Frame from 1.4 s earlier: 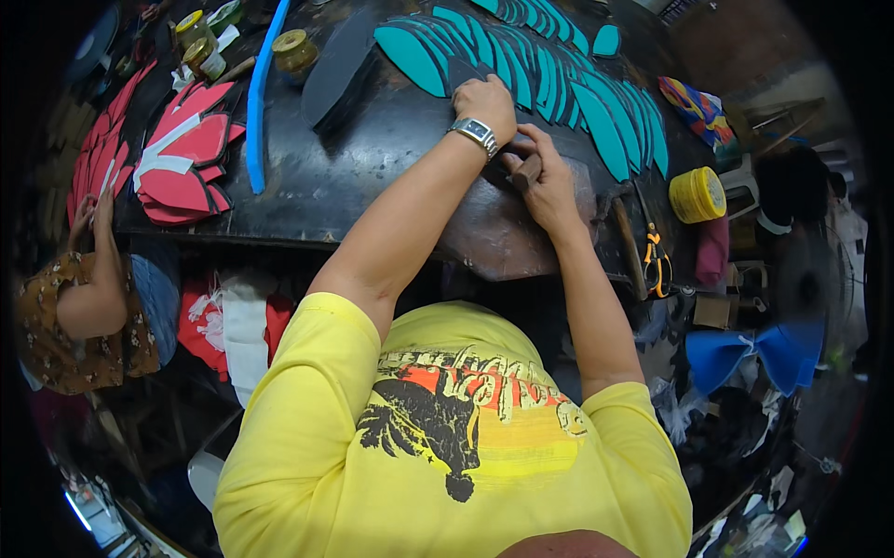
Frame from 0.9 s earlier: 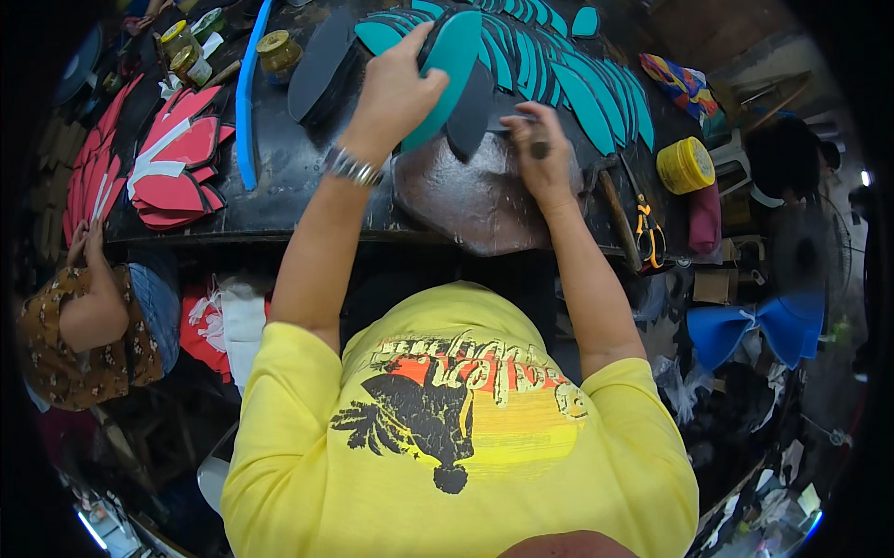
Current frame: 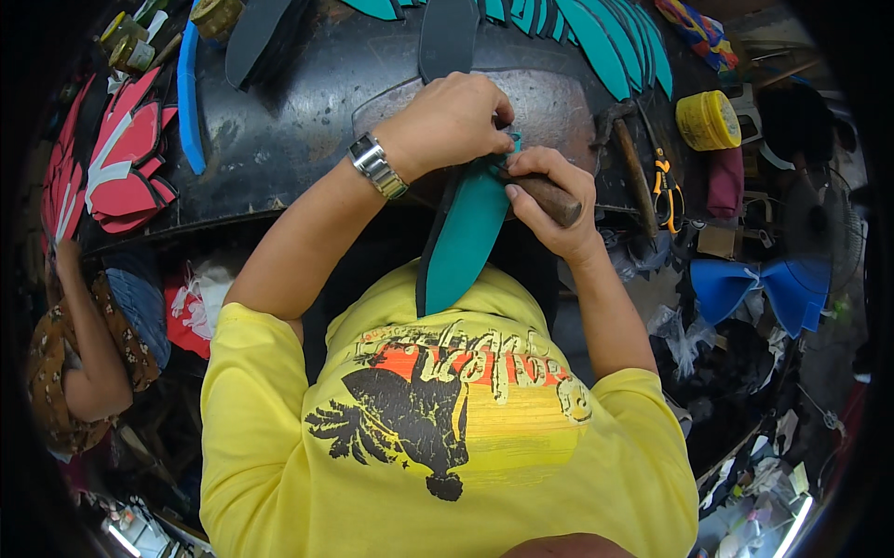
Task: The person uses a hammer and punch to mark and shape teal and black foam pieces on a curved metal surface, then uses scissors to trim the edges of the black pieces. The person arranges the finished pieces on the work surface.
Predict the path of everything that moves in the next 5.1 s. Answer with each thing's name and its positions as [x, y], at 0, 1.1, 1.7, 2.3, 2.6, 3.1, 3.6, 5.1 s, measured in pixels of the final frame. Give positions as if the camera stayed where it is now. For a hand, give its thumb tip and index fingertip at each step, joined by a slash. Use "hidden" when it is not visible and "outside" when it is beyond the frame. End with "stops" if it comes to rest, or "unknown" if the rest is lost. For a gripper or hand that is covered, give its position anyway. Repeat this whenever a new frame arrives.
wooden-handled awl punch: [543, 195] [580, 200] [578, 193] [577, 192] [575, 193] [571, 194] [555, 200] [552, 198]
left hand: [501, 135]/[501, 114] [481, 184]/[502, 164] [484, 177]/[501, 155] [490, 169]/[495, 155] [490, 167]/[495, 155] [494, 162]/[493, 155] [474, 174]/[487, 154] [474, 172]/[478, 158]
right hand: [513, 187]/[516, 170] [550, 187]/[554, 176] [547, 183]/[552, 170] [546, 182]/[552, 171] [543, 181]/[548, 168] [543, 181]/[546, 170] [525, 180]/[531, 170] [518, 178]/[525, 172]

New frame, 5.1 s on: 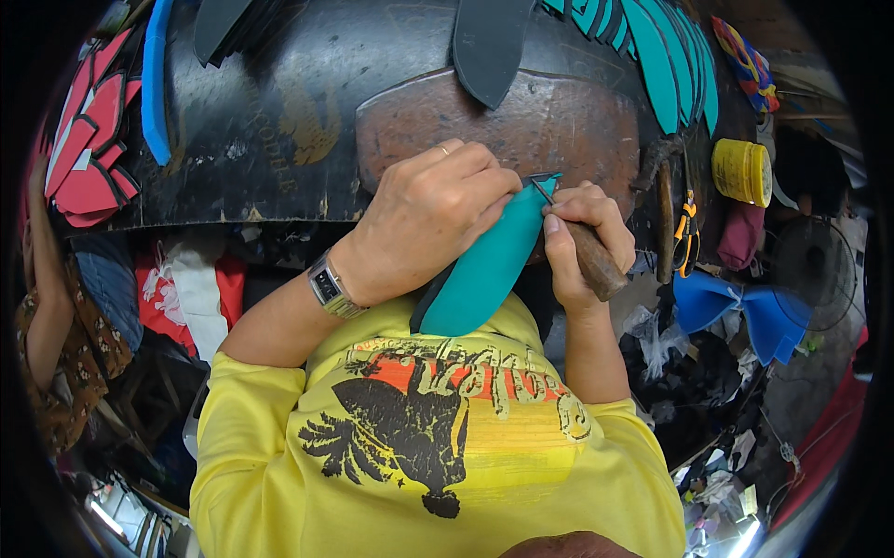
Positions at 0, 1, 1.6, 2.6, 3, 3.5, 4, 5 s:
wooden-handled awl punch: [584, 248] [573, 249] [571, 248] [596, 227] [583, 222] [592, 220] [586, 223] [580, 234]
left hand: [500, 199]/[509, 184] [491, 205]/[493, 190] [488, 207]/[493, 191] [499, 185]/[490, 174] [493, 188]/[487, 177] [489, 195]/[492, 182] [486, 193]/[490, 180] [482, 203]/[481, 187]
right hand: [549, 214]/[560, 211] [540, 221]/[546, 215] [536, 220]/[542, 214] [549, 203]/[559, 196] [539, 196]/[548, 190] [547, 195]/[556, 185] [543, 199]/[552, 190] [534, 206]/[543, 196]

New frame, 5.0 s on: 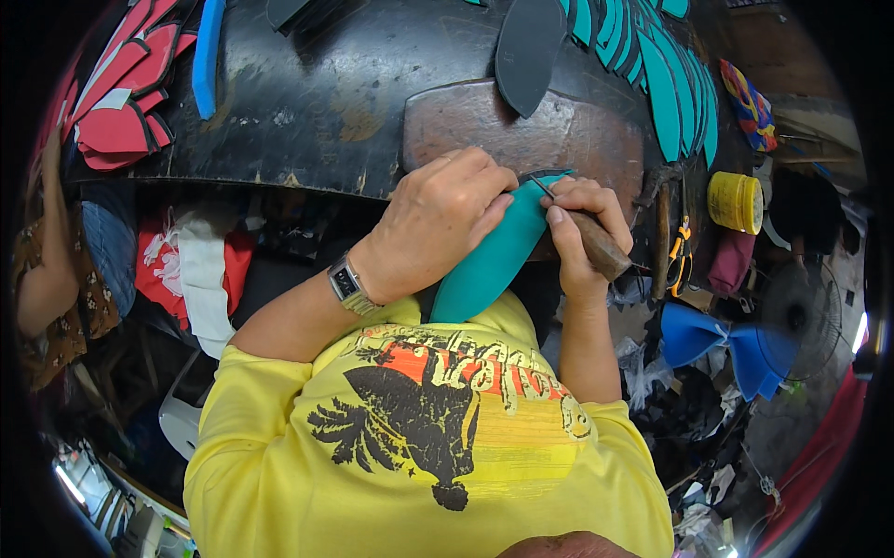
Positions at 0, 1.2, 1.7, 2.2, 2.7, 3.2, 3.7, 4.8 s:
teal and black leaf-shaped foam piece: [497, 251] [496, 253] [494, 253] [493, 252] [491, 252] [490, 252] [487, 253] [502, 219]
wooden-handled awl punch: [588, 237] [585, 237] [582, 238] [581, 237] [574, 237] [573, 235] [576, 237] [674, 237]
claw hammer with wooden handle: [662, 229] [662, 229] [662, 229] [662, 229] [662, 229] [662, 229] [662, 229] [665, 201]
left hand: [504, 201]/[506, 186] [494, 204]/[499, 190] [496, 206]/[500, 192] [491, 212]/[499, 194] [490, 207]/[492, 187] [493, 207]/[496, 196] [490, 214]/[502, 197] [489, 267]/[524, 224]
right hand: [549, 209]/[558, 201] [544, 212]/[553, 206] [542, 214]/[549, 208] [538, 215]/[546, 207] [536, 214]/[545, 206] [534, 212]/[544, 204] [535, 218]/[542, 210] [654, 201]/[666, 192]

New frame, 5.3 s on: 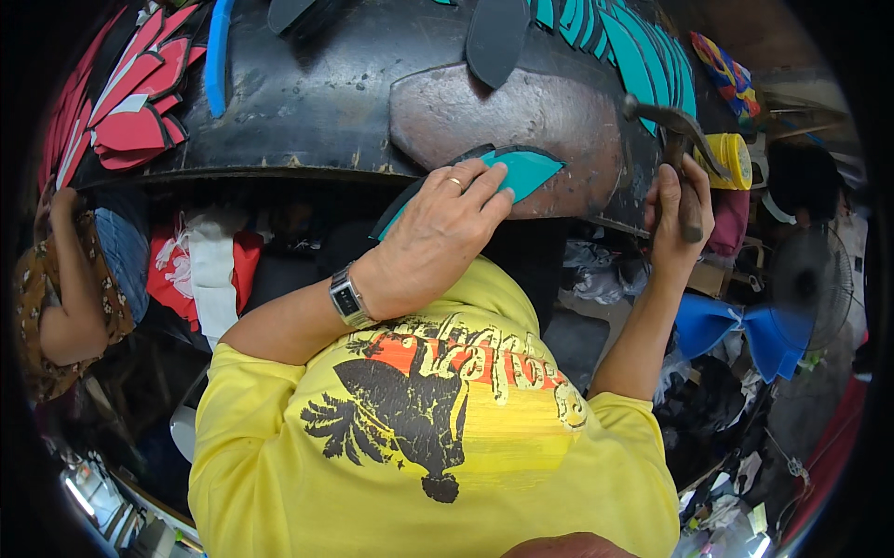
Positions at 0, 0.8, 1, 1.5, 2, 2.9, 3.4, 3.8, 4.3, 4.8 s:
teal and black leaf-shaped foam piece: [482, 186] [480, 180] [482, 182] [484, 182] [478, 179] [475, 183] [474, 181] [487, 157] [498, 188] [499, 204]
wooden-handled awl punch: [689, 209] [589, 221] [652, 243] [605, 244] [630, 256] [635, 292] [592, 275] [652, 222] [585, 224] [575, 233]
claw hammer with wooden handle: [676, 156] [577, 179] [640, 174] [600, 196] [629, 193] [631, 211] [599, 211] [622, 161] stops
left hand: [476, 221]/[507, 191] [484, 217]/[508, 197] [484, 220]/[509, 197] [482, 218]/[509, 192] [497, 156]/[518, 129] [489, 154]/[508, 131] [490, 155]/[507, 123] [478, 135]/[482, 115] [513, 182]/[520, 159] [502, 199]/[509, 171]
right hand: [661, 171]/[669, 158] [580, 196]/[590, 162] [607, 198]/[629, 169] [585, 212]/[601, 181] [611, 207]/[633, 174] [599, 235]/[628, 200] [591, 226]/[612, 192] [607, 177]/[633, 150] [530, 207]/[563, 182] [526, 210]/[565, 188]

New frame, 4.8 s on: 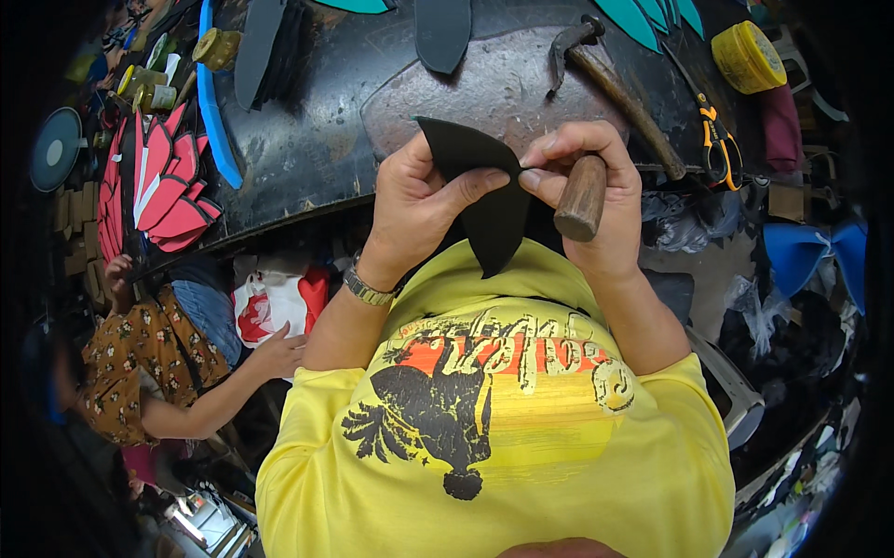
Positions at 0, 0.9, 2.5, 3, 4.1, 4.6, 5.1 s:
teal and black leaf-shaped foam piece: [489, 188] [473, 142] [448, 169] [448, 163] [478, 122] [233, 47] [215, 60]
wooden-handled awl punch: [583, 194] [641, 138] [649, 220] [624, 162] [663, 115] [635, 116] [632, 119]
claw hammer with wooden handle: [616, 95] [616, 95] [600, 155] [583, 110] [640, 75] [626, 70] [627, 69]
left hand: [492, 181]/[490, 151] [512, 100]/[498, 52] [483, 136]/[483, 122] [481, 137]/[490, 118] [503, 149]/[510, 104] [262, 24]/[256, 15] [329, 7]/outside
right hand: [523, 184]/[551, 148] [591, 111]/[608, 102] [602, 195]/[618, 137] [590, 162]/[590, 107] [659, 105]/[650, 63] [623, 92]/[626, 63] [623, 93]/[626, 67]

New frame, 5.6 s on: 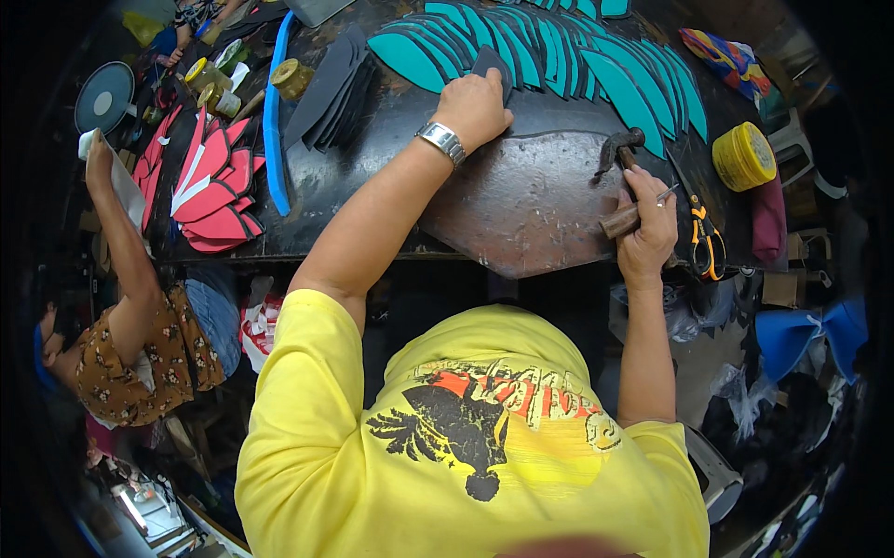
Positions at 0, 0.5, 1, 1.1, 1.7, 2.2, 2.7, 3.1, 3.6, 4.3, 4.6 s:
teal and black leaf-shaped foam piece: [489, 80] [488, 118] [536, 269] [535, 278] [532, 295] stops
wooden-handled awl punch: [630, 216] [633, 221] [578, 308] [573, 322] [655, 228] [625, 204] [620, 215] [621, 220] [612, 219] [613, 229] [610, 230]
claw hammer with wooden handle: [631, 173] [631, 175] [641, 190] stops
left hand: [506, 113]/[491, 85] [473, 100]/[476, 76] [522, 221]/[532, 218] [532, 215]/[531, 213] [541, 214]/[545, 199] [540, 213]/[546, 201] [538, 219]/[548, 208] [538, 222]/[548, 209] [541, 218]/[548, 205] [531, 223]/[540, 210] [532, 225]/[540, 210]
right hand: [624, 190]/[630, 170] [616, 193]/[632, 169] [544, 303]/[542, 276] [542, 317]/[538, 290] [619, 211]/[606, 193] [585, 184]/[588, 175] [584, 205]/[590, 206] [584, 210]/[592, 212] [573, 208]/[584, 212] stops

